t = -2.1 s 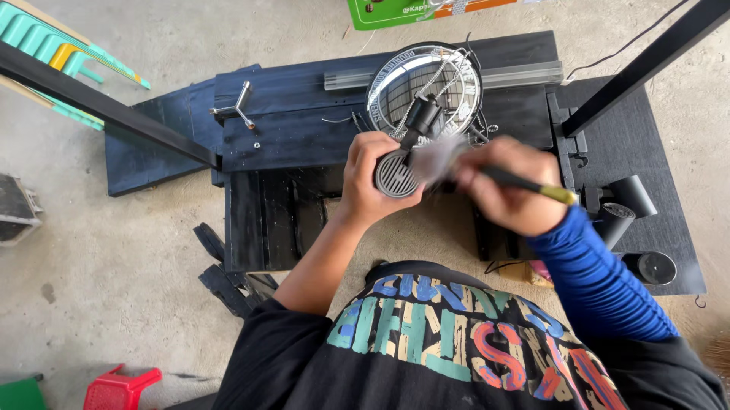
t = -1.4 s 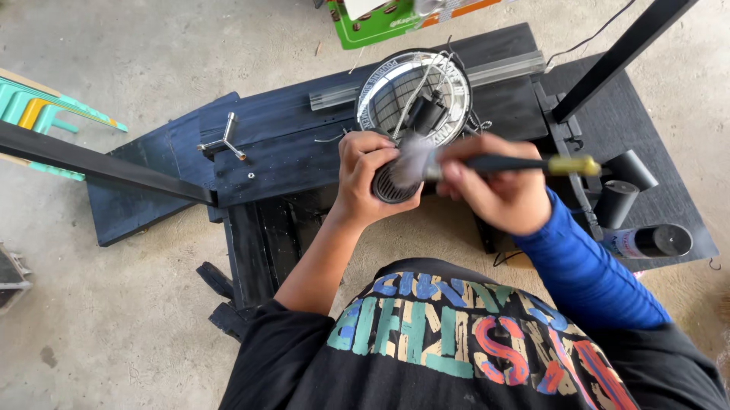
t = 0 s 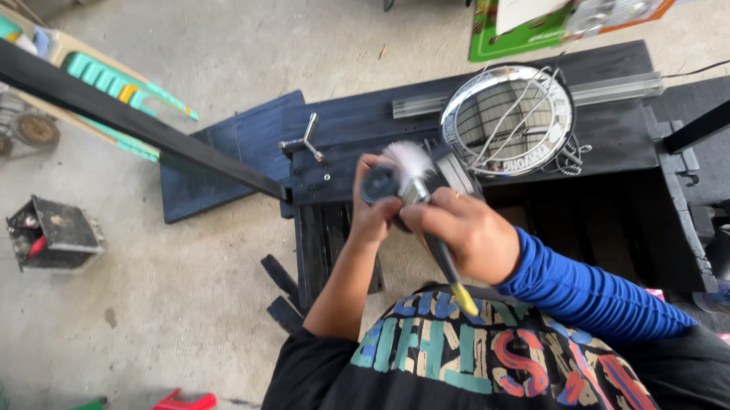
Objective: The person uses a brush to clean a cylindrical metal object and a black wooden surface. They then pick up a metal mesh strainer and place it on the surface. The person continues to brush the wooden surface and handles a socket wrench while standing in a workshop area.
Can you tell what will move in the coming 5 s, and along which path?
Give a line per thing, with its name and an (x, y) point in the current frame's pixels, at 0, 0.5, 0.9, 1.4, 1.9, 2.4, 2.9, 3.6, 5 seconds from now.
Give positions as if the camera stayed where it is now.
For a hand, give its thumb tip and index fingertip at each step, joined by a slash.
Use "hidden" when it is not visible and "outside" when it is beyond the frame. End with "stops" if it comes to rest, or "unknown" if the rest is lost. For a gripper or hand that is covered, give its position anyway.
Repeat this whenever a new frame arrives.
black cylindrical track spotlight: (390, 189) (412, 179) (458, 228) (484, 252) (491, 259) (480, 258) (461, 242) (449, 216) (399, 156)
paintbrush with black and yellow handle: (431, 228) (480, 179) (558, 192) (562, 247) (542, 270) (577, 243) (534, 230) (490, 230) (500, 184)
left hand: (391, 195)/(386, 168) (391, 151)/(420, 161) (439, 192)/(481, 214) (474, 220)/(506, 234) (479, 237)/(501, 242) (469, 238)/(482, 237) (453, 217)/(479, 234) (440, 193)/(457, 202) (389, 128)/(423, 143)
right hand: (426, 235)/(413, 218) (473, 185)/(467, 179) (534, 190)/(532, 185) (542, 266)/(538, 260) (541, 272)/(540, 264) (558, 235)/(553, 238) (522, 228)/(518, 222) (486, 228)/(484, 219) (479, 182)/(475, 179)

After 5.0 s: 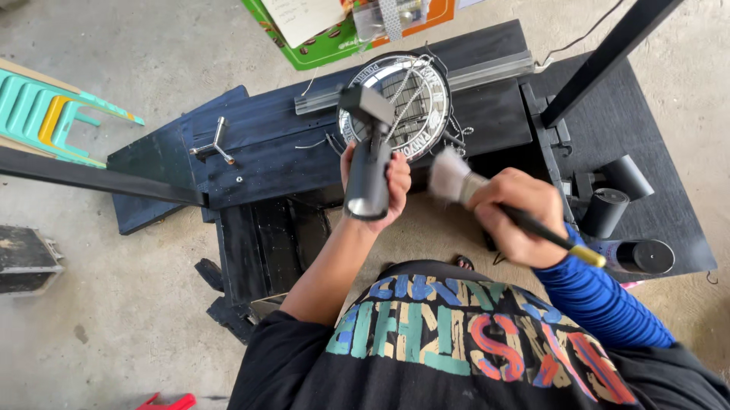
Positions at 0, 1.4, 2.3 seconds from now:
black cylindrical track spotlight: (368, 178) (406, 165) (205, 77)
paintbrush with black and yellow handle: (511, 211) (585, 82) hidden
left hand: (350, 143)/(396, 156) (394, 121)/(422, 121) (172, 46)/(202, 41)
right hand: (479, 209)/(473, 206) (573, 72)/(568, 75) unknown

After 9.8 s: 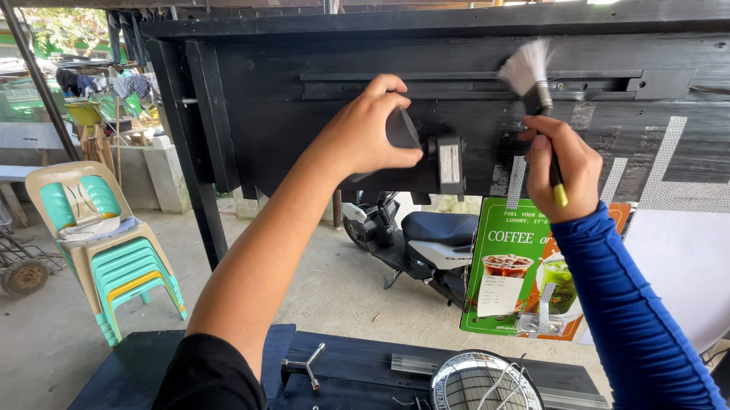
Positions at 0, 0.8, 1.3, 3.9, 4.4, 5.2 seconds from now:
black cylindrical track spotlight: (394, 137) (378, 131) (362, 120) (340, 196) (293, 192) (273, 206)
paintbrush with black and yellow handle: (544, 120) (632, 91) (642, 29) hidden (444, 69) (412, 63)
left hand: (419, 158)/(405, 104) (406, 151)/(390, 98) (386, 138)/(369, 95) (357, 221)/(357, 172) (313, 214)/(312, 172) (294, 228)/(290, 183)
right hand: (546, 139)/(532, 126) (635, 87)/(631, 76) (672, 11)/(672, 23) unknown

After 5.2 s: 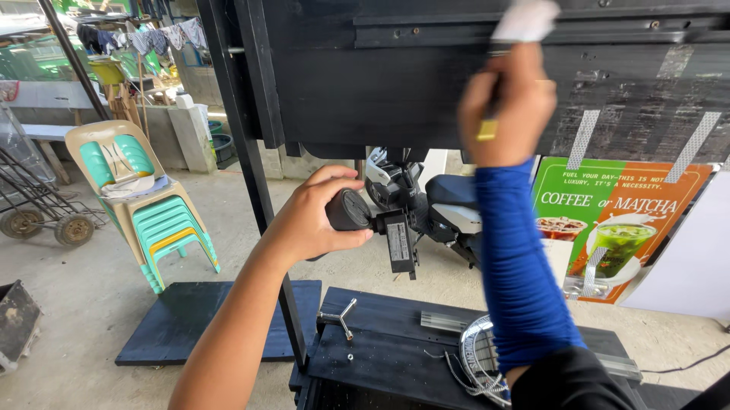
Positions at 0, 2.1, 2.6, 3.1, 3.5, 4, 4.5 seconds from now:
black cylindrical track spotlight: (346, 214) (371, 238) (341, 243) (368, 262) (430, 302) outside outside
paintbrush with black and yellow handle: (504, 63) hidden hidden hidden outside outside outside
left hand: (368, 237)/(360, 189) (387, 263)/(385, 211) (360, 267)/(353, 216) (384, 288)/(384, 235) (441, 333)/(448, 278) outside/(547, 409) outside/(499, 373)

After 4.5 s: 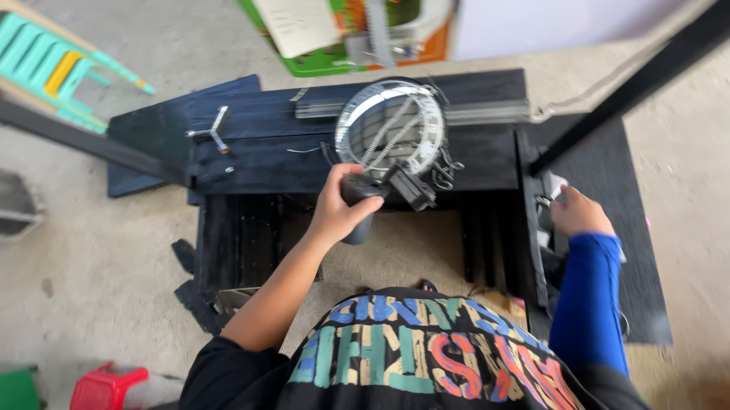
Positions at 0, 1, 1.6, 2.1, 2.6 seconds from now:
black cylindrical track spotlight: (359, 205) (210, 92) outside hidden hidden
paintbrush with black and yellow handle: (555, 194) (376, 273) hidden hidden hidden
left hand: (380, 201)/(363, 170) (188, 130)/(140, 60) outside unknown
right hand: (547, 206)/(556, 189) (267, 73)/(259, 72) unknown

